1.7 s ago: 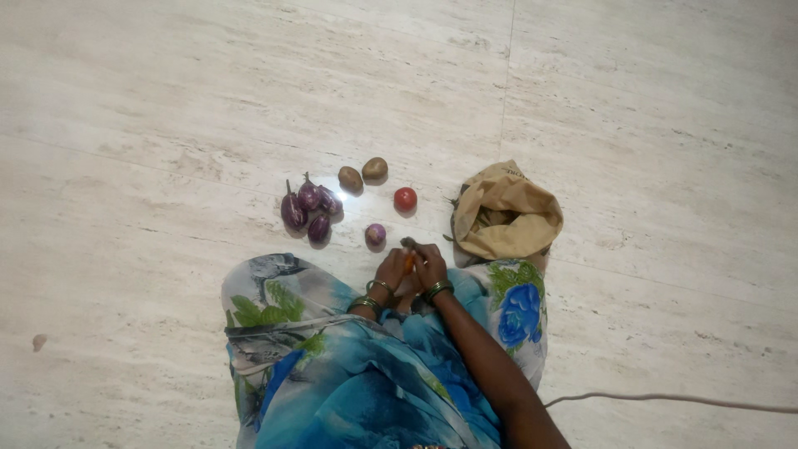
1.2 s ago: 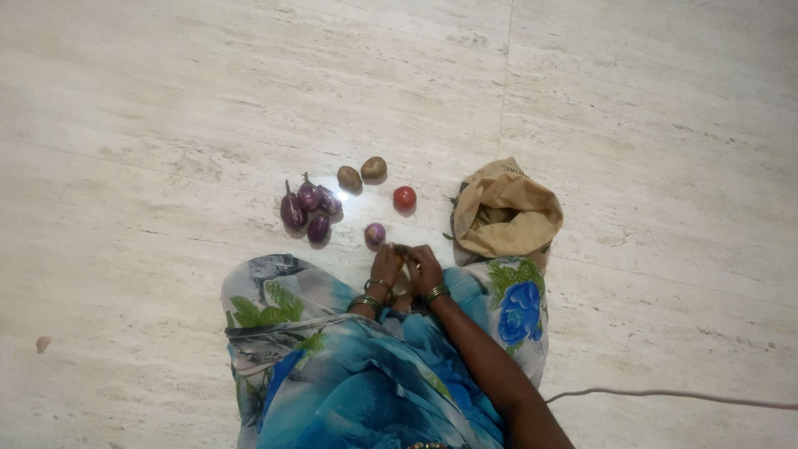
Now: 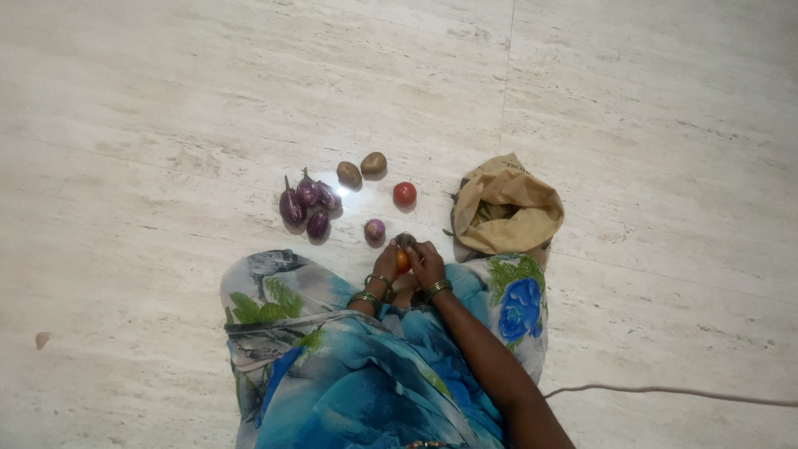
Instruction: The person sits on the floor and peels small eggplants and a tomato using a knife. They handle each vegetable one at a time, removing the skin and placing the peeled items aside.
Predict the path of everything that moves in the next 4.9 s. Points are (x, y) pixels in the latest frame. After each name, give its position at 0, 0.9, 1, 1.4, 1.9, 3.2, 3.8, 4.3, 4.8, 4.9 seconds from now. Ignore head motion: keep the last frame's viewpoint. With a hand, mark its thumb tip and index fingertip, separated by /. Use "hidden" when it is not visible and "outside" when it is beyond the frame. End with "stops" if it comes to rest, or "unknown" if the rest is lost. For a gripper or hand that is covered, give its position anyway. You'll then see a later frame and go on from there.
orange-yellow tomato: (403, 259) (389, 247) (397, 256) (387, 247) (382, 246) hidden (407, 258) (400, 256) (393, 254) (406, 258)
small dark green scrubbing cloth: (405, 242) (396, 253) (399, 252) (395, 258) (392, 256) (400, 249) (413, 241) (404, 246) (400, 249) (409, 240)
left hand: (393, 234)/(402, 243) (381, 232)/(395, 236) (393, 233)/(404, 242) (371, 232)/(387, 234) (365, 232)/(382, 232) (398, 242)/(399, 242) (398, 239)/(403, 239) (401, 242)/(404, 242) (380, 236)/(387, 235) (396, 239)/(402, 240)

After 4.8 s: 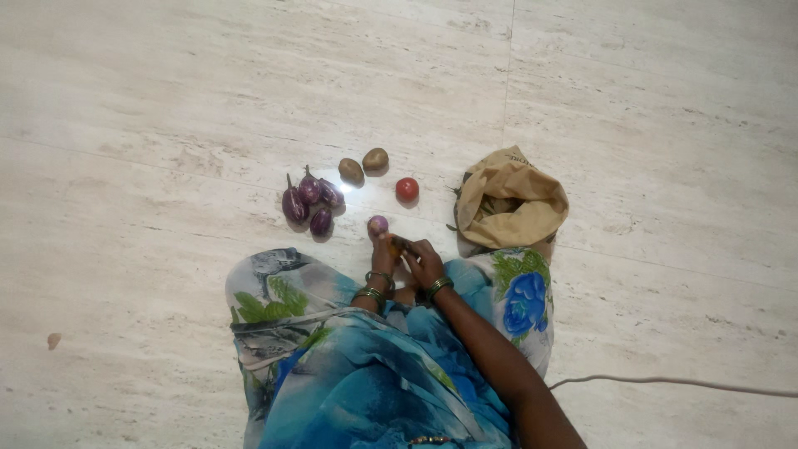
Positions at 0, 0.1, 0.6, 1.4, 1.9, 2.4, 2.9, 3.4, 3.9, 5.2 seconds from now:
orange-yellow tomato: (394, 248) (407, 252) (401, 249) (406, 247) (406, 245) (414, 249) hidden hidden hidden (400, 259)
small dark green scrubbing cloth: (401, 243) (410, 234) (410, 236) (419, 230) (422, 231) (424, 230) (415, 231) (411, 233) (404, 237) (401, 246)
left hand: (380, 231)/(388, 229) (397, 234)/(404, 235) (392, 230)/(400, 233) (400, 231)/(404, 229) (406, 232)/(403, 230) (409, 236)/(411, 234) (408, 235)/(411, 230) (404, 239)/(403, 240) (399, 235)/(399, 237) (399, 234)/(402, 238)
right hand: (407, 253)/(408, 244) (414, 245)/(415, 237) (411, 245)/(413, 240) (416, 238)/(424, 247) (416, 241)/(419, 240) (421, 237)/(425, 244) (418, 242)/(422, 246) (412, 244)/(418, 250) (409, 249)/(413, 251) (404, 254)/(409, 253)

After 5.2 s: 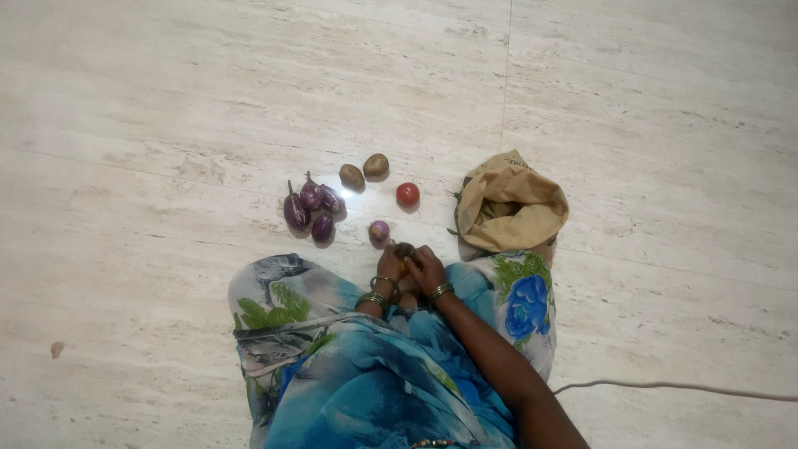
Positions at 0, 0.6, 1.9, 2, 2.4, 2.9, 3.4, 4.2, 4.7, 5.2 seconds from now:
orange-yellow tomato: (403, 263) (410, 260) (383, 254) (389, 260) (396, 259) (398, 252) (397, 256) (396, 258) (390, 251) (385, 246)
small dark green scrubbing cloth: (404, 251) (418, 239) (396, 254) (395, 255) (401, 249) (410, 243) (409, 244) (401, 249) (398, 254) (395, 256)
left hand: (401, 239)/(405, 242) (397, 238)/(409, 243) (367, 232)/(385, 237) (378, 234)/(396, 239) (382, 237)/(400, 240) (391, 234)/(397, 237) (384, 235)/(397, 245) (393, 235)/(401, 245) (383, 235)/(395, 238) (376, 230)/(382, 226)

